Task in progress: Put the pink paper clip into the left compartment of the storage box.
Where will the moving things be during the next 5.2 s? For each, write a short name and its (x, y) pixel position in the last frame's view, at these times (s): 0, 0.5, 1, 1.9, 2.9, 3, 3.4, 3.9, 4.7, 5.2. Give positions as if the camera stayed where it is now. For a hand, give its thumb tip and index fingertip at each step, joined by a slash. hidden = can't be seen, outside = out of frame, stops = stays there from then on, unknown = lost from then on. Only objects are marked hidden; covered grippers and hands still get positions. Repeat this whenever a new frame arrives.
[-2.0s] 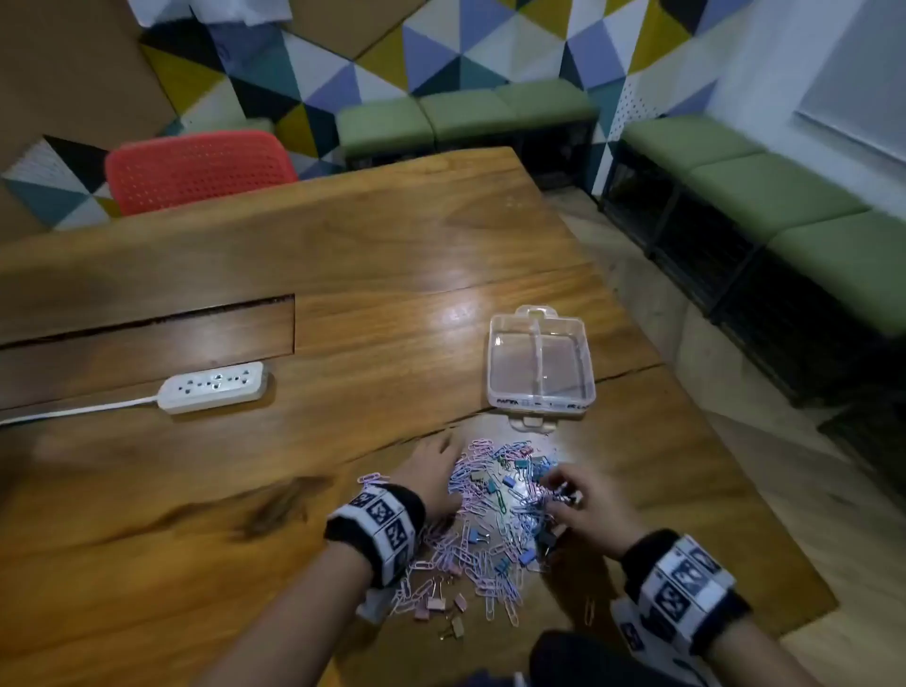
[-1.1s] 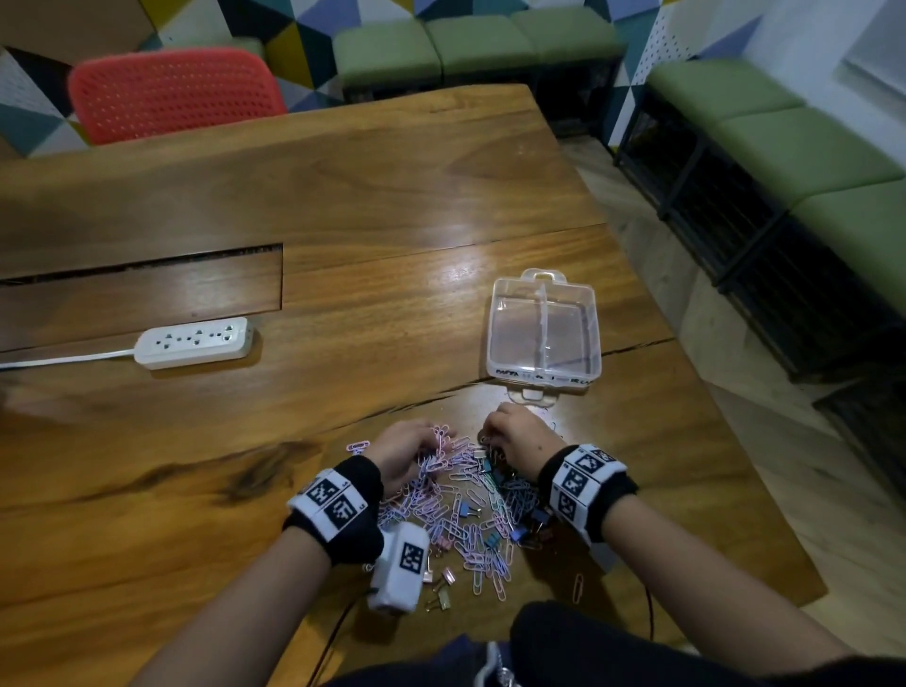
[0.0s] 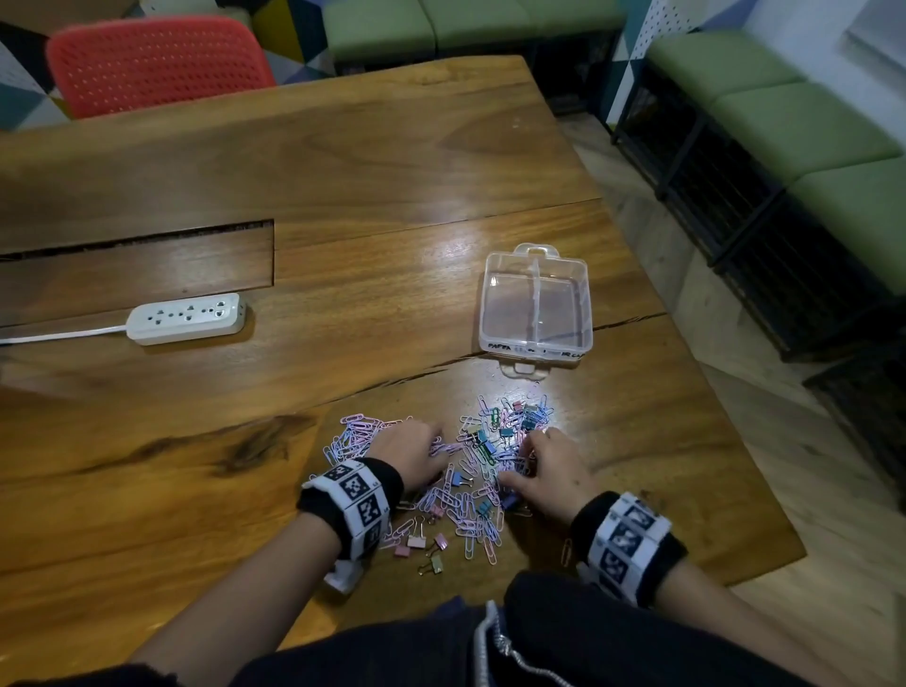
bunch of pink and blue paper clips: (444, 448) (435, 434) (500, 316) (507, 321) stops
small bunch of pastel paper clips: hidden hidden hidden hidden hidden hidden (553, 416) (577, 408) (576, 424) (583, 404)
left hand: (450, 443)/(438, 440) (438, 431)/(438, 446) (506, 303)/(509, 301) (502, 456)/(509, 412) (497, 442)/(502, 420) (494, 438)/(499, 422) (506, 444)/(495, 429) (483, 401)/(500, 402) (515, 426)/(481, 398) (515, 440)/(498, 433)
right hand: (494, 474)/(519, 459) (486, 472)/(494, 464) (523, 419)/(535, 429) (506, 294)/(498, 292) (539, 431)/(537, 409) (540, 430)/(539, 418) (546, 419)/(546, 426) (573, 409)/(561, 392) (534, 417)/(559, 434) (568, 407)/(554, 406)

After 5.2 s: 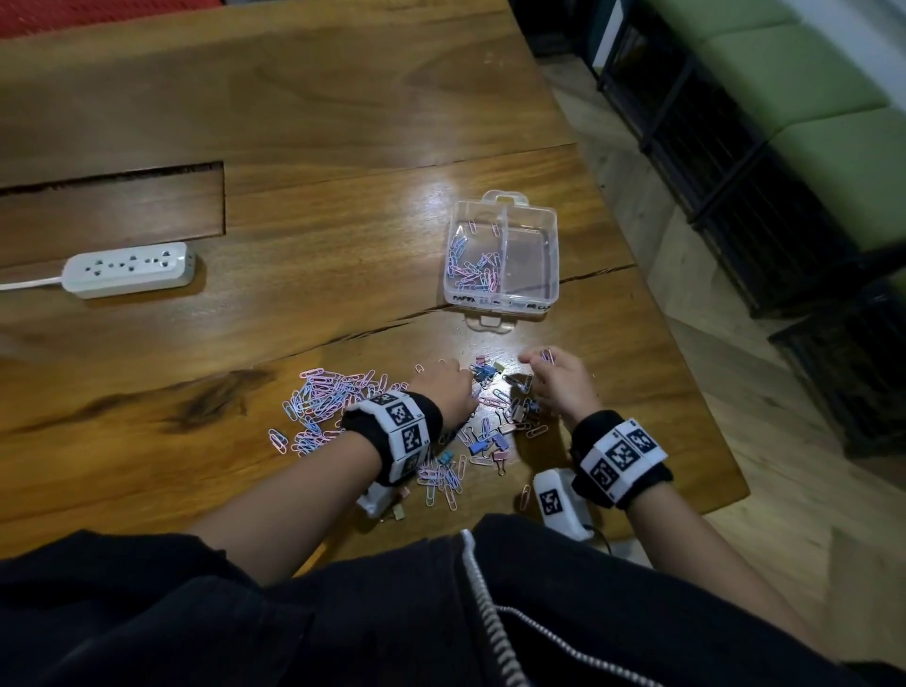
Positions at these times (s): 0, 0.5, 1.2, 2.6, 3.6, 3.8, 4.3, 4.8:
small bunch of pastel paper clips: (546, 356) (530, 371) hidden hidden hidden hidden hidden hidden
blue binder clip: hidden hidden hidden hidden (546, 394) (551, 371) stops
left hand: (479, 392)/(463, 386) (462, 364)/(456, 361) (470, 375)/(464, 376) (481, 407)/(476, 394) (517, 397)/(503, 392) (506, 391)/(491, 390) (500, 381)/(498, 396) (455, 357)/(466, 352)
right hand: (531, 358)/(518, 358) (527, 373)/(509, 375) (484, 399)/(495, 397) (493, 398)/(509, 396) (547, 402)/(531, 417) (550, 391)/(541, 404) (533, 426)/(541, 430) (540, 390)/(535, 402)

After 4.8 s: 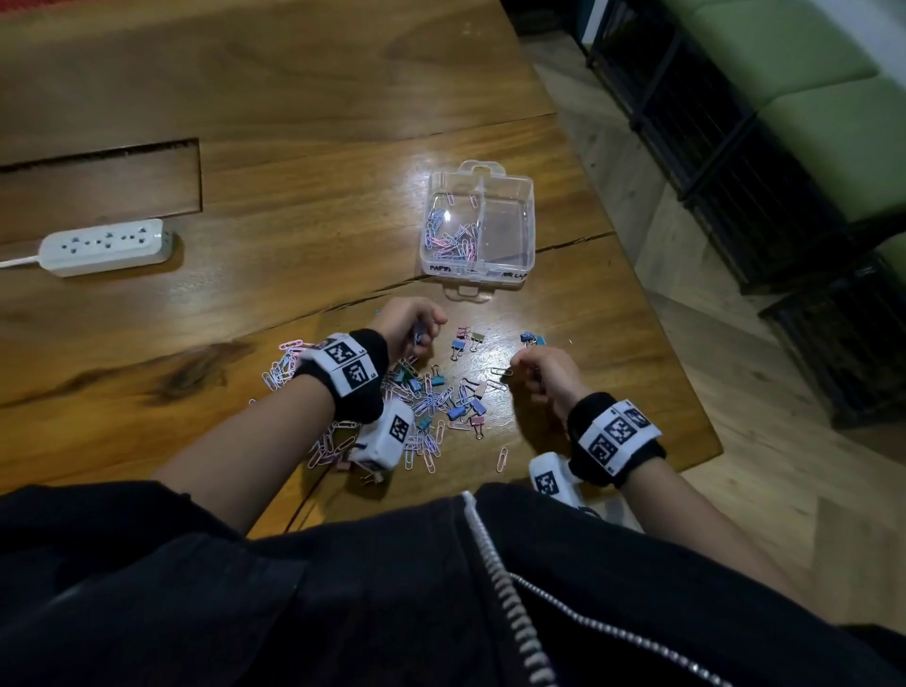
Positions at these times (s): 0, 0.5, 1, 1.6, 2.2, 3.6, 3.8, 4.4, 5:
bunch of mostly blue paper clips: (420, 334) (418, 322) (417, 309) (449, 231) (449, 240) stops
left hand: (431, 324)/(441, 318) (450, 332)/(430, 330) (423, 297)/(432, 291) (440, 167)/(469, 201) (416, 359)/(424, 339) (428, 351)/(428, 372) (446, 383)/(418, 374) (439, 388)/(420, 392) (436, 369)/(429, 376)
right hand: (517, 356)/(511, 366) (503, 384)/(509, 385) (487, 271)/(471, 270) (483, 241)/(467, 237) (470, 355)/(462, 337) (494, 361)/(486, 363) (497, 372)/(479, 374) (455, 406)/(458, 390) (479, 367)/(471, 366)

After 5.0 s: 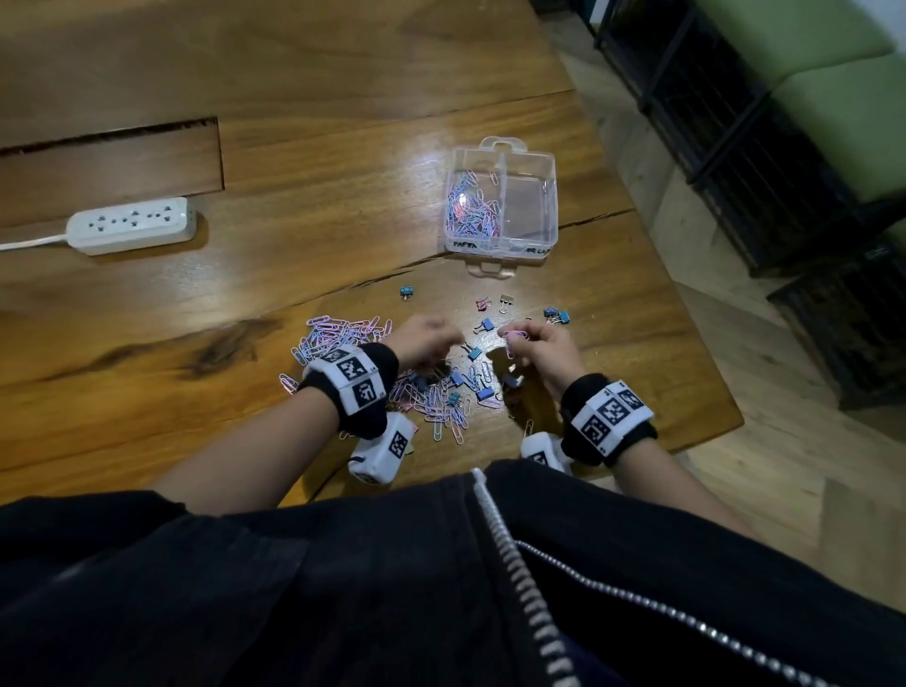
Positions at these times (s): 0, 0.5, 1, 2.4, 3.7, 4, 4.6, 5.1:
left hand: (463, 342)/(457, 348) (477, 377)/(472, 369) (428, 330)/(420, 327) (450, 372)/(438, 356) (462, 385)/(451, 377) (448, 354)/(443, 364) (475, 389)/(458, 361) (456, 346)/(449, 361)
right hand: (505, 340)/(498, 338) (524, 329)/(523, 345) (505, 350)/(510, 354) (478, 409)/(491, 400) (537, 381)/(528, 378) (519, 440)/(523, 426) (505, 373)/(502, 381) (479, 386)/(493, 382)

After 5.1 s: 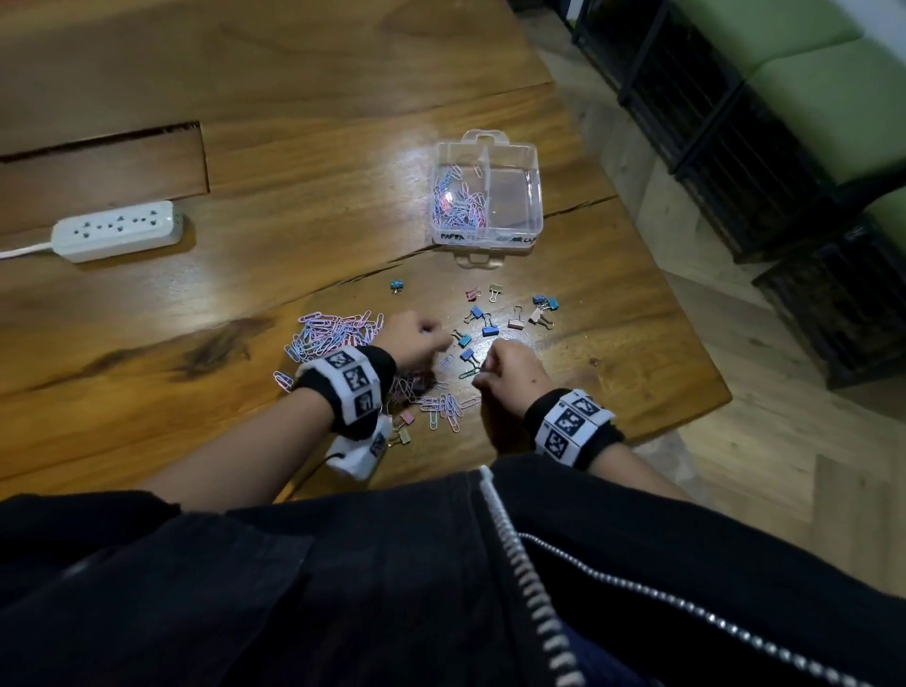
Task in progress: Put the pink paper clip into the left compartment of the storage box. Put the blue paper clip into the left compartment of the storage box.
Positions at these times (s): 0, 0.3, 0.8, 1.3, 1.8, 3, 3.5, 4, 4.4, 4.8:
left hand: (448, 336)/(442, 350) (420, 331)/(427, 321) (445, 362)/(425, 338) (437, 326)/(432, 344) (434, 320)/(422, 318) (426, 339)/(438, 321) (456, 379)/(469, 364) (451, 346)/(454, 347) (447, 377)/(440, 370) (447, 389)/(443, 374)
right hand: (472, 375)/(486, 369) (480, 358)/(474, 376) (458, 382)/(468, 387) (478, 355)/(473, 344) (469, 371)/(464, 364) (470, 327)/(471, 322) (489, 373)/(497, 360) (500, 361)/(502, 357) (476, 390)/(462, 388) (472, 369)/(477, 368)

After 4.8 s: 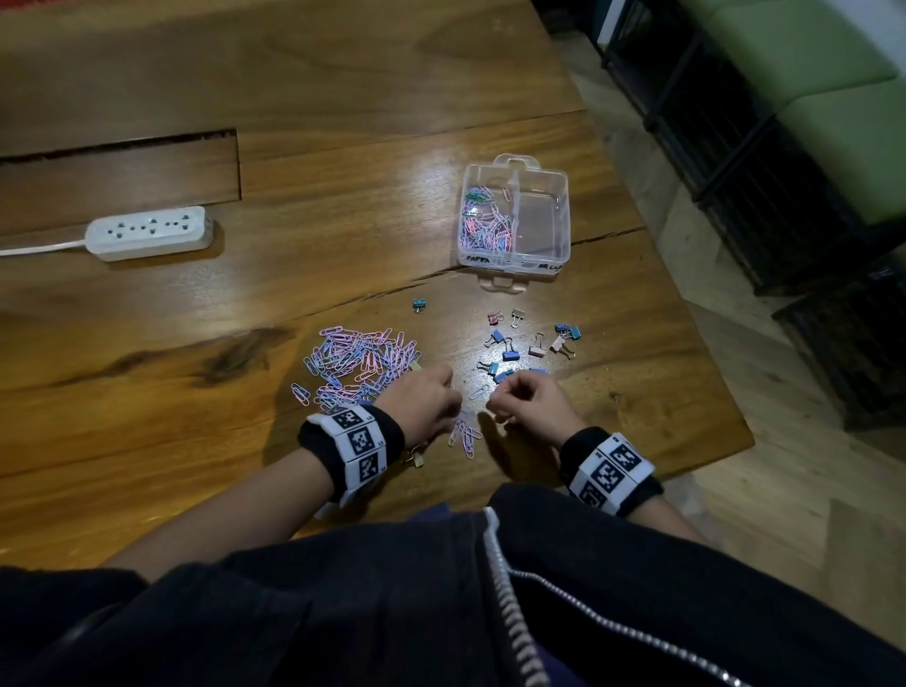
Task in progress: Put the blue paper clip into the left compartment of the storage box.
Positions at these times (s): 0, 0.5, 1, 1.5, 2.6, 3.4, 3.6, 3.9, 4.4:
handful of pink and blue paper clips: hidden hidden (489, 404) hidden (496, 383) (485, 376) (483, 374) (498, 390) hidden
bunch of mostly pink paper clips: hidden (428, 375) hidden hidden (447, 382) (418, 379) (416, 376) (414, 371) (409, 362)
left hand: (464, 414)/(460, 398) (438, 357)/(439, 362) (459, 432)/(458, 391) (477, 432)/(469, 395) (460, 385)/(443, 371) (417, 360)/(432, 367) (445, 400)/(439, 387) (447, 392)/(435, 379) (411, 346)/(425, 349)
right hand: (491, 396)/(496, 396) (460, 445)/(460, 413) (480, 405)/(473, 398) (478, 396)/(488, 390) (469, 357)/(480, 372) (469, 380)/(467, 380) (485, 382)/(471, 370) (477, 361)/(482, 384) (459, 391)/(476, 391)

